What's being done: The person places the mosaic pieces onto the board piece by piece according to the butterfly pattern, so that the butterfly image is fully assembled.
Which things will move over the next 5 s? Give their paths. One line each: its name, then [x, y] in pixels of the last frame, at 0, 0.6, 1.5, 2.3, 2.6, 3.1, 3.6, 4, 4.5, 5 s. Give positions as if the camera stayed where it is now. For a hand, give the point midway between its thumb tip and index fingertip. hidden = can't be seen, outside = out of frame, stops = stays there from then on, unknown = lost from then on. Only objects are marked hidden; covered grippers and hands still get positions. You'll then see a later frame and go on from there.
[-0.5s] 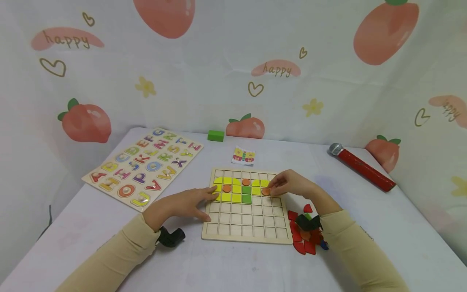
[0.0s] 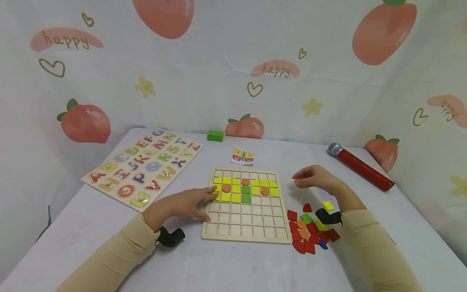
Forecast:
yellow square tile: [328, 205] [329, 207] [311, 198] [266, 198] [258, 198] stops
right hand: [293, 182] [325, 204] [307, 196] [265, 196] [258, 198] [256, 199] [277, 199] [299, 208] [317, 224] [320, 228]

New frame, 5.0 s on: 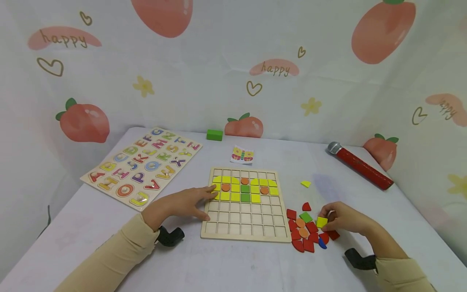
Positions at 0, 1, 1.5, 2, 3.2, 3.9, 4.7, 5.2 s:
yellow square tile: [322, 222] [274, 200] [266, 199] stops
yellow quarter-circle tile: [306, 184] [306, 184] [306, 184] [306, 184] [305, 184] [304, 182] [276, 199] [274, 199]
right hand: [319, 227] [274, 199] [265, 198] [265, 198] [304, 185] [302, 181] [277, 197] [276, 196]

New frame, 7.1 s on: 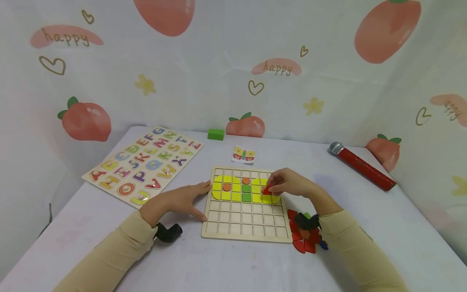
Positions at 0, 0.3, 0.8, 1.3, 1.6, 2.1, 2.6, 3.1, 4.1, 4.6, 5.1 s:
red quarter-circle tile: [267, 191] [239, 195] [214, 206] stops
red square tile: [292, 214] [292, 214] [292, 214] [292, 214] [292, 214] [292, 214] [292, 215] [291, 212] [225, 204] stops
right hand: [265, 191] [237, 194] [213, 203] [219, 202] [239, 201] [281, 212] [294, 217] [291, 211] [225, 202] [225, 203] [234, 204]

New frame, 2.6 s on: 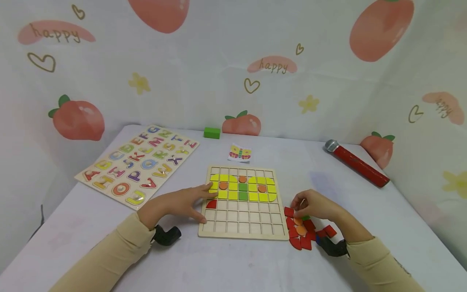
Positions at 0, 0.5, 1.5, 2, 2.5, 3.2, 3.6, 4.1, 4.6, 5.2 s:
red square tile: [289, 213] [288, 210] [222, 203] stops
red square tile: [309, 225] [309, 225] [309, 225] [309, 225] [309, 225] [309, 225] [309, 225] [310, 226] [308, 224] [266, 209]
right hand: [290, 215] [288, 209] [221, 201] [222, 202] [231, 203] [280, 217] [292, 223] [308, 228] [306, 225] [264, 209]

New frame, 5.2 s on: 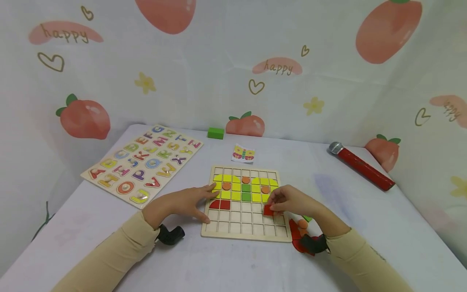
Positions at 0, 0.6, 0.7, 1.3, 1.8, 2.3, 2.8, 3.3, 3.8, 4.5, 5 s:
red square tile: [269, 210] [236, 205] stops
green square tile: [307, 218] [307, 218] [307, 218] [307, 218] [307, 218] [307, 215] [304, 215] [294, 209] [265, 198] [247, 206] [246, 206]
right hand: [267, 210] [236, 204] [235, 204] [241, 203] [279, 202] [304, 215] [305, 218] [294, 209] [266, 196] [246, 204] [251, 205]

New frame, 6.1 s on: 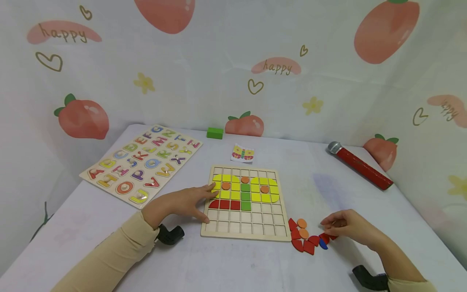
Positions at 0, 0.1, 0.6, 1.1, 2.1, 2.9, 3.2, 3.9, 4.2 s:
red square tile: [333, 236] [333, 236] [332, 234] [325, 216] [258, 207] stops
right hand: [322, 230] [327, 231] [331, 236] [322, 218] [258, 206] [257, 209] [271, 210] [302, 235] [306, 245]

